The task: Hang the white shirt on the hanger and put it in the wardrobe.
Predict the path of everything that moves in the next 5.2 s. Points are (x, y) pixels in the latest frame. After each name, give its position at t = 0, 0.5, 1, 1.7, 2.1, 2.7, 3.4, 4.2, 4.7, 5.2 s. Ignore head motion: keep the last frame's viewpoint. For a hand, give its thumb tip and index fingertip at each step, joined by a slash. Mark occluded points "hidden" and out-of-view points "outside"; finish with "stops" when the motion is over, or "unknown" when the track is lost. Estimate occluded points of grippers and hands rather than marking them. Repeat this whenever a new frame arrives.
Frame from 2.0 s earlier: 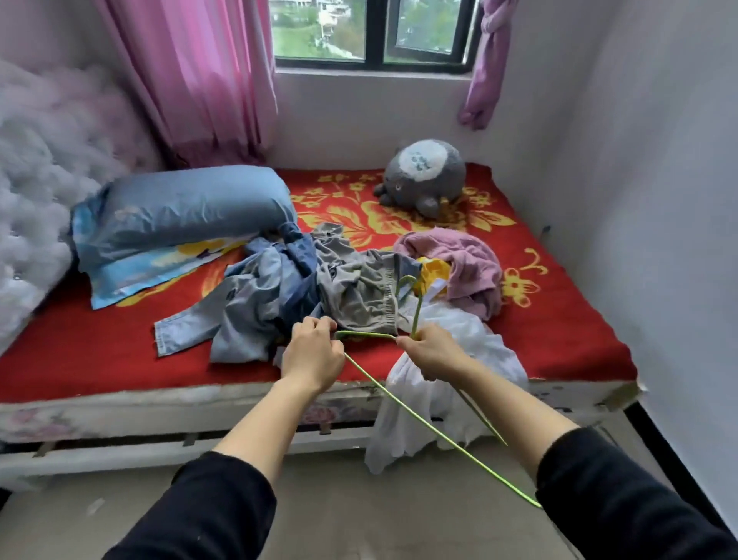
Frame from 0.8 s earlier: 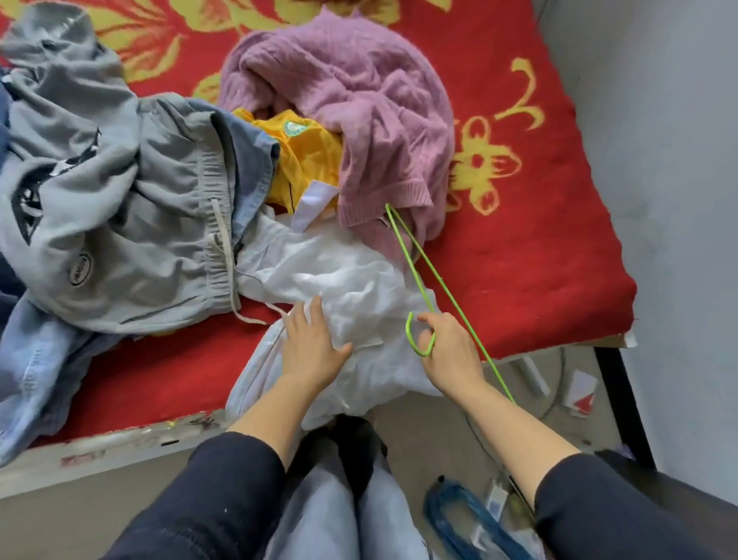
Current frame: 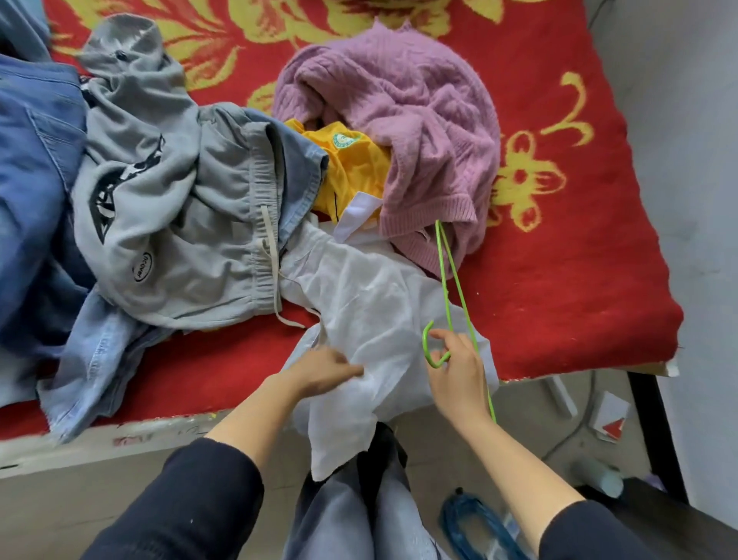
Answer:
green wire hanger: (461, 329) (470, 336) (463, 334) (455, 321) (462, 329) outside hidden hidden hidden outside
white shirt: (371, 335) (381, 335) (379, 336) (385, 341) (385, 361) (415, 330) outside outside (292, 141) (323, 153)
left hand: (361, 371)/(342, 381) (385, 354)/(368, 356) (347, 289)/(327, 299) (366, 372)/(397, 365) (383, 304)/(381, 299) (404, 274)/(388, 285) unknown
right hand: (438, 355)/(430, 333) (441, 350)/(440, 338) (433, 354)/(432, 339) (426, 337)/(432, 355) (442, 351)/(467, 373) outside unknown

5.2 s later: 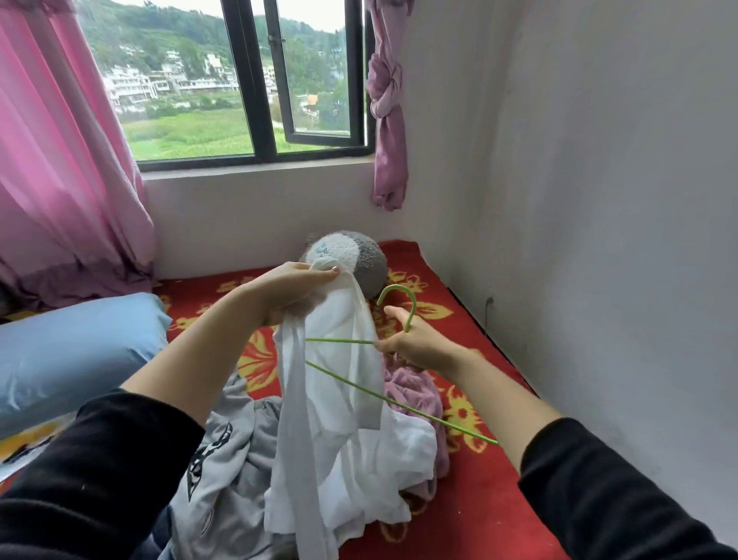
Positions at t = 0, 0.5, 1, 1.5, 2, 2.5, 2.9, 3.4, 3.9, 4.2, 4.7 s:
green wire hanger: (381, 369) (372, 363) (359, 369) (329, 339) (313, 342) (331, 345) (318, 341) (324, 325) (279, 232) (153, 196) hidden
white shirt: (337, 416) (343, 430) (332, 422) (327, 408) (318, 408) (328, 408) (319, 404) (327, 397) (307, 355) (240, 353) outside
left hand: (341, 273)/(337, 286) (331, 339)/(340, 301) (325, 318)/(306, 329) (291, 301)/(269, 318) (284, 304)/(266, 321) (292, 315)/(273, 330) (273, 312)/(250, 325) (286, 299)/(290, 312) (148, 257)/(163, 267) (11, 184)/(3, 242) unknown
right hand: (379, 346)/(380, 310) (372, 335)/(367, 330) (378, 366)/(395, 362) (410, 317)/(420, 319) (433, 321)/(435, 330) (399, 298)/(402, 306) (412, 292)/(414, 296) (366, 276)/(345, 287) (294, 186)/(325, 206) (172, 127)/(218, 148) outside

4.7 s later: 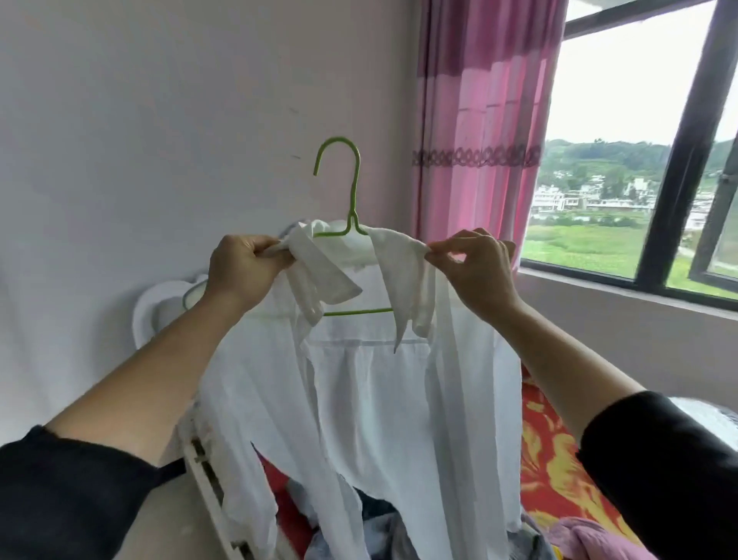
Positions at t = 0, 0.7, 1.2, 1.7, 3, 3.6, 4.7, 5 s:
green wire hanger: (349, 275) outside outside outside outside outside outside outside
white shirt: (363, 398) (135, 436) (37, 480) (18, 431) outside outside outside outside
left hand: (299, 245)/(296, 250) outside outside outside outside outside outside outside
right hand: (427, 246)/(423, 242) outside outside outside outside outside outside outside

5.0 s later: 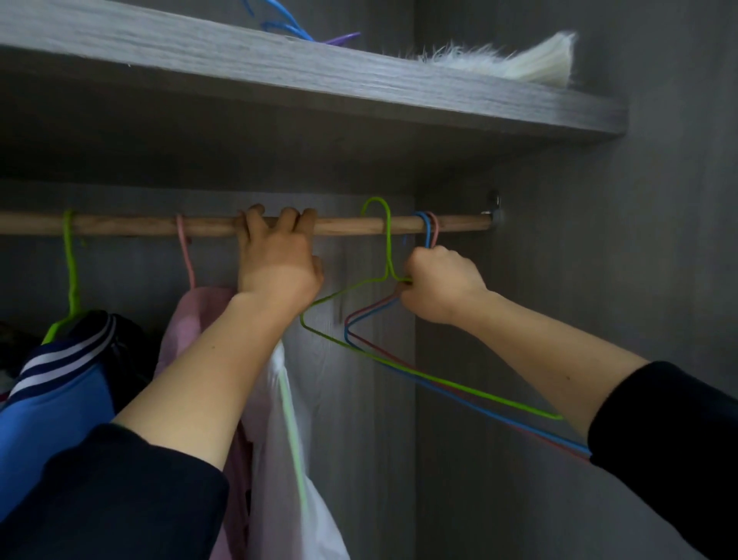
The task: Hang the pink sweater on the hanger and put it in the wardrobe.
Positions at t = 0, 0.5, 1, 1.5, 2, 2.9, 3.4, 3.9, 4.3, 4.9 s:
green wire hanger: (415, 329) (406, 338) (584, 515) hidden hidden hidden hidden hidden hidden hidden
left hand: (313, 255)/(307, 210) (313, 256)/(308, 209) (390, 342)/(367, 287) unknown
right hand: (398, 282)/(409, 273) (383, 272)/(395, 288) (505, 387)/(586, 453) unknown

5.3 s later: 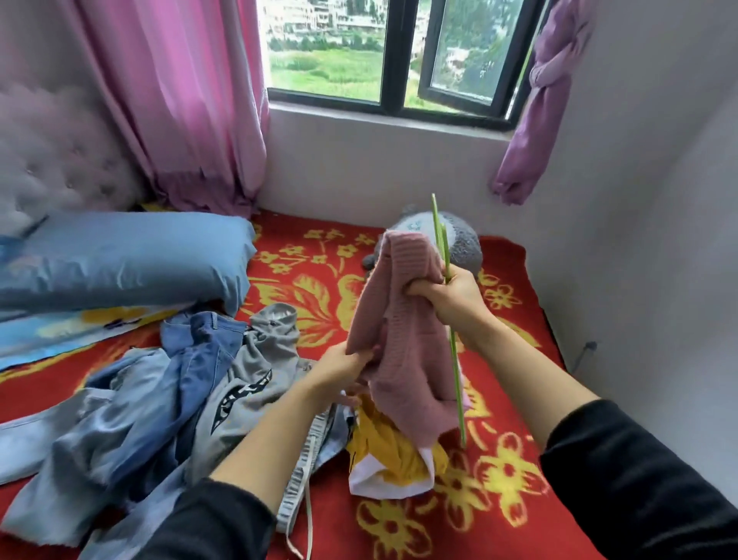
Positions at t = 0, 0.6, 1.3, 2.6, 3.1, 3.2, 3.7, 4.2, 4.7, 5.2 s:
green wire hanger: (450, 312) (571, 199) (454, 169) (416, 321) (387, 281) (381, 265) (263, 269) hidden hidden hidden
pink knit sweater: (406, 341) (418, 271) (366, 410) (372, 392) (365, 392) (364, 385) (311, 440) outside hidden hidden
left hand: (381, 351)/(379, 362) (435, 49)/(422, 71) (372, 282)/(376, 289) (300, 271)/(295, 295) (291, 291)/(295, 285) (279, 283)/(283, 283) (280, 374)/(261, 309) outside unknown
right hand: (406, 292)/(410, 283) (540, 122)/(557, 135) (523, 167)/(504, 198) (427, 289)/(440, 295) (376, 229)/(413, 254) (365, 214)/(407, 234) (182, 175)/(251, 259) unknown

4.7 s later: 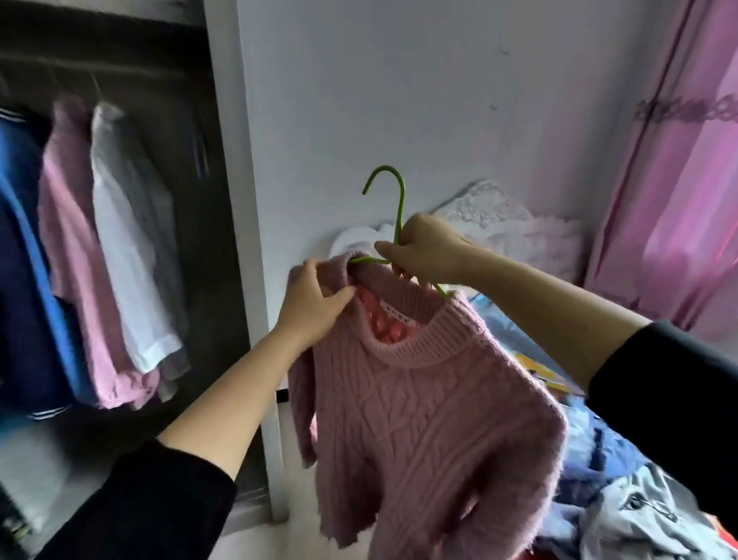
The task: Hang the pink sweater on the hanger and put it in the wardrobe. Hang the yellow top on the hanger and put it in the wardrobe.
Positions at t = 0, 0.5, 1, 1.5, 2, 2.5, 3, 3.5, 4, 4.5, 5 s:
green wire hanger: (394, 289) (256, 254) (179, 184) (159, 139) (156, 107) (160, 125) (161, 132) (161, 132) (161, 132) (161, 132) hidden
pink knit sweater: (421, 421) (266, 338) (202, 249) (151, 193) (140, 158) (148, 162) stops
blue wire hanger: (196, 152) (196, 152) (196, 152) (196, 152) (196, 152) (196, 152) (194, 144) (179, 128) (168, 156) (195, 206) (325, 373)
left hand: (354, 285)/(331, 260) (207, 257)/(218, 245) (144, 200)/(152, 194) (119, 145)/(123, 129) (115, 108)/(100, 64) (119, 87)/(110, 54) (142, 86)/(137, 60) (143, 90)/(137, 62) (150, 92)/(142, 68) (178, 135)/(183, 125) (309, 286)/(321, 279)
right hand: (381, 241)/(400, 272) (242, 221)/(258, 236) (171, 162)/(172, 163) (142, 115)/(147, 117) (140, 84)/(148, 86) (144, 105)/(151, 110) (192, 112)/(199, 105) (170, 100)/(180, 93) (168, 113)/(163, 119) (187, 163)/(190, 174) (316, 328)/(310, 337)

